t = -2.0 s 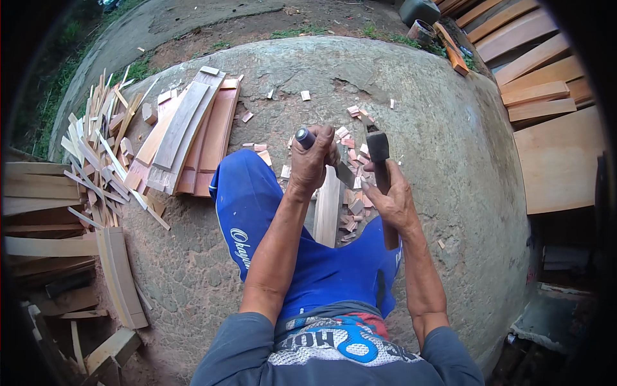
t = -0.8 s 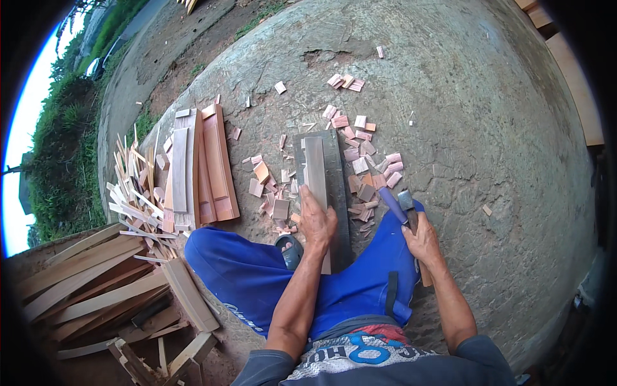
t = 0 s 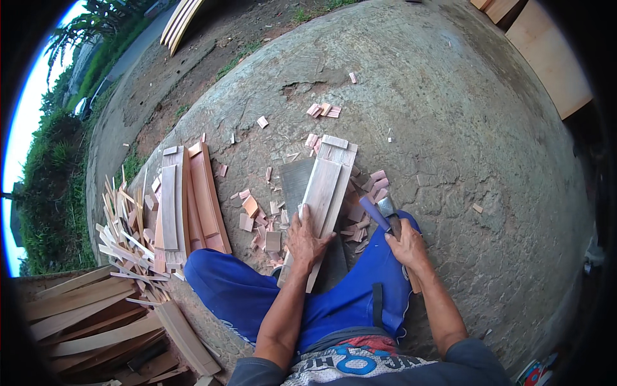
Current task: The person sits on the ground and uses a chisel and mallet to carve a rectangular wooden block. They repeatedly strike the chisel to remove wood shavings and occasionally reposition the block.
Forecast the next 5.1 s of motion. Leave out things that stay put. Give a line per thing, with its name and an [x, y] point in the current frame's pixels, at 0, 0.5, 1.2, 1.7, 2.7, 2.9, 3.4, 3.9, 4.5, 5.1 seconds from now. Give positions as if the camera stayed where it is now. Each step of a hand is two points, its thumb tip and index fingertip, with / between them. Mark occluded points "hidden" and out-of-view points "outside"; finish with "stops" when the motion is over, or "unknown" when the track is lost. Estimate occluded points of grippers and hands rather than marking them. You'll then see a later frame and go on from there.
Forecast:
chisel with purple handle: [377, 216] [369, 215] [370, 212] [377, 212] [385, 214] [376, 217] [328, 239] [323, 156] [389, 215] [386, 219]
hatchet with wooden handle: [395, 225] [389, 222] [389, 215] [393, 210] [395, 210] [390, 216] [344, 230] [343, 159] [409, 219] [403, 222]
pale grey notched wooden plank: [319, 207] [327, 210] [186, 186] [172, 207] stops
pinkish wooden plank with saw cuts: [191, 337] [191, 337] [191, 337] [191, 337] [191, 317] [184, 326] [81, 261] [224, 203] [306, 224] [310, 231]
left hand: [331, 235]/[300, 206] [329, 240]/[298, 208] [190, 197]/[168, 190] [174, 290]/[162, 292] [206, 335]/[198, 339] [190, 333]/[188, 336] [69, 283]/[66, 280] [213, 212]/[213, 198] [310, 217]/[280, 213] [314, 226]/[292, 213]
right hand: [387, 236]/[398, 226] [383, 235]/[392, 223] [383, 229]/[390, 218] [392, 226]/[396, 215] [397, 229]/[403, 215] [387, 230]/[397, 215] [344, 250]/[346, 238] [334, 175]/[343, 163] [404, 229]/[411, 215] [402, 232]/[408, 220]

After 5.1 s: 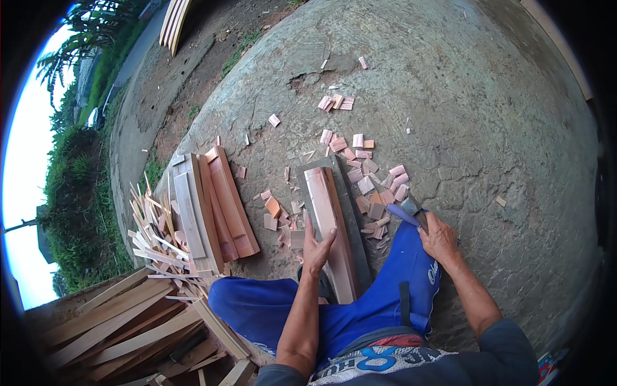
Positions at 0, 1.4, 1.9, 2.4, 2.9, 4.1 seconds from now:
chisel with purple handle: [406, 216] [278, 228] [271, 228] [274, 223] [280, 224] [290, 212]
hatchet with wooden handle: [422, 219] [320, 230] [356, 273] [368, 269] [372, 266] [241, 301]
pinkish wooden plank with saw cuts: [330, 232] [308, 266] stops
left hand: [333, 227]/[313, 212] [269, 231]/[264, 214] [272, 212]/[273, 216] [278, 205]/[286, 215] [283, 207]/[293, 213] [302, 202]/[305, 212]
right hand: [421, 229]/[428, 217] [310, 245]/[318, 222] [344, 292]/[350, 265] [354, 289]/[358, 267] [356, 288]/[361, 263] [264, 306]/[224, 304]

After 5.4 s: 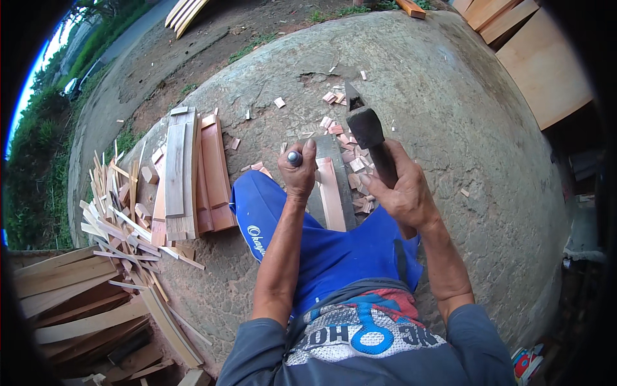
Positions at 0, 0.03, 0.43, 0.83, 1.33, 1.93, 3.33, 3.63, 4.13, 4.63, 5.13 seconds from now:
hatchet with wooden handle: [380, 156] [380, 156] [369, 164] [334, 148] [357, 156] [357, 162] [340, 148] [375, 167] [372, 169] [329, 147] [333, 130]
left hand: [311, 143]/[311, 161] [311, 142]/[311, 160] [312, 142]/[313, 159] [322, 146]/[320, 140] [305, 143]/[305, 161] [308, 141]/[307, 159] [315, 141]/[315, 154] [313, 144]/[310, 165] [311, 141]/[308, 161] [316, 143]/[316, 151] [332, 148]/[330, 141]
right hand: [367, 178]/[373, 141] [367, 180]/[372, 142] [361, 184]/[363, 150] [357, 173]/[342, 136] [364, 182]/[357, 144] [360, 187]/[357, 150] [354, 171]/[347, 144] [370, 188]/[368, 157] [362, 193]/[363, 164] [343, 174]/[336, 138] [347, 166]/[333, 132]

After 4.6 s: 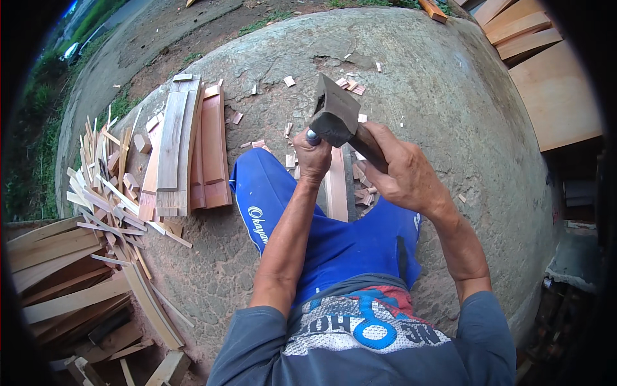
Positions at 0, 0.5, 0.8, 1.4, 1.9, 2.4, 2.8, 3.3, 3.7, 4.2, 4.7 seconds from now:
chisel with purple handle: [313, 139] [309, 140] [306, 140] [300, 141] [316, 132] hidden hidden hidden [316, 140] [308, 135] hidden
hatchet with wooden handle: [355, 133] [366, 116] [345, 142] [374, 142] [370, 151] [342, 135] [346, 135] [344, 139] [371, 153] [379, 166] [358, 129]
left hand: [333, 127]/[331, 135] [346, 134]/[346, 127] [348, 139]/[347, 131] [318, 128]/[316, 149] [335, 120]/[329, 138] [343, 124]/[343, 117] [347, 127]/[347, 118] [352, 141]/[352, 129] [329, 125]/[326, 143] [325, 120]/[321, 140] [344, 134]/[343, 132]
right hand: [366, 164]/[363, 125] [373, 156]/[367, 119] [373, 160]/[362, 131] [371, 164]/[372, 129] [370, 171]/[370, 140] [366, 152]/[355, 128] [371, 149]/[361, 124] [369, 163]/[362, 139] [369, 175]/[369, 143] [371, 188]/[375, 159] [368, 160]/[366, 126]

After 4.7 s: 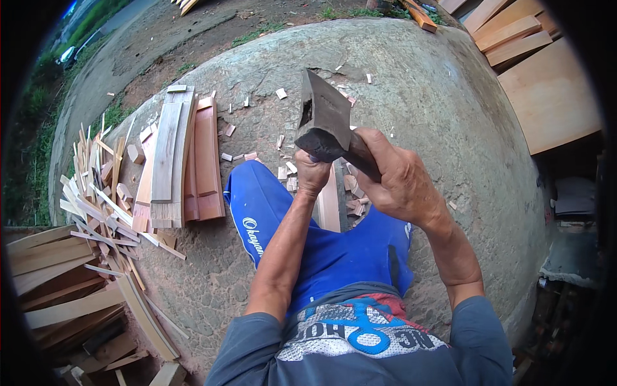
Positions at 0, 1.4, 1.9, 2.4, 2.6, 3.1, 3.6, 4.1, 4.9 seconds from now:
chisel with purple handle: hidden [355, 145] [388, 207] [379, 209] [382, 215] [383, 217] [350, 185] [322, 191] [290, 176]
hatchet with wooden handle: [349, 143] [389, 160] [405, 215] [399, 213] [402, 217] [406, 219] [386, 196] [405, 207] [406, 215]
small pale wood offcut: hidden hidden [302, 166] [265, 152] stops
left hand: [335, 147]/[334, 145] [316, 109]/[344, 121] [301, 166]/[293, 164] [332, 195]/[317, 187] [335, 204]/[305, 195] [339, 212]/[295, 196] [354, 178]/[351, 173] [337, 189]/[324, 178] [299, 166]/[286, 166]
right hand: [359, 172]/[357, 140] [373, 178]/[379, 156] [399, 225]/[405, 213] [393, 228]/[401, 218] [396, 233]/[402, 223] [397, 234]/[402, 222] [370, 208]/[374, 189] [383, 217]/[386, 201] [386, 224]/[389, 210]

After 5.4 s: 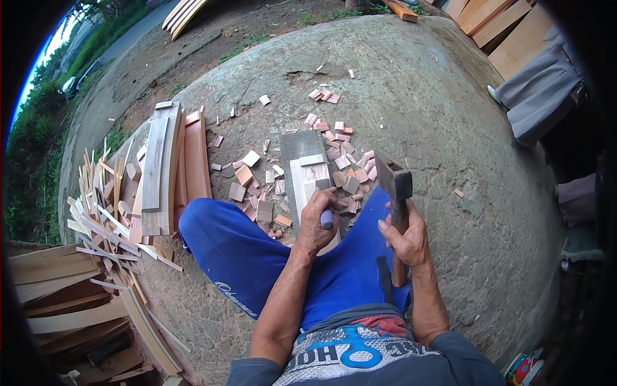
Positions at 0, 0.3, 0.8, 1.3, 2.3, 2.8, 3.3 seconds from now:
chisel with purple handle: [326, 207] [322, 211] [322, 204] [312, 201] [290, 198] [304, 202] [307, 200]
hatchet with wooden handle: [399, 207] [401, 217] [365, 259] [350, 252] [360, 181] [362, 192] [362, 192]
left hand: [332, 208]/[333, 204] [330, 209]/[331, 204] [333, 205]/[330, 198] [324, 209]/[321, 199] [296, 190]/[299, 185] [311, 194]/[312, 187] [314, 194]/[315, 186]
right hand: [381, 224]/[388, 206] [382, 236]/[388, 211] [369, 251]/[360, 240] [369, 255]/[359, 246] [354, 200]/[361, 183] [453, 146]/[438, 129] [584, 113]/[573, 93]

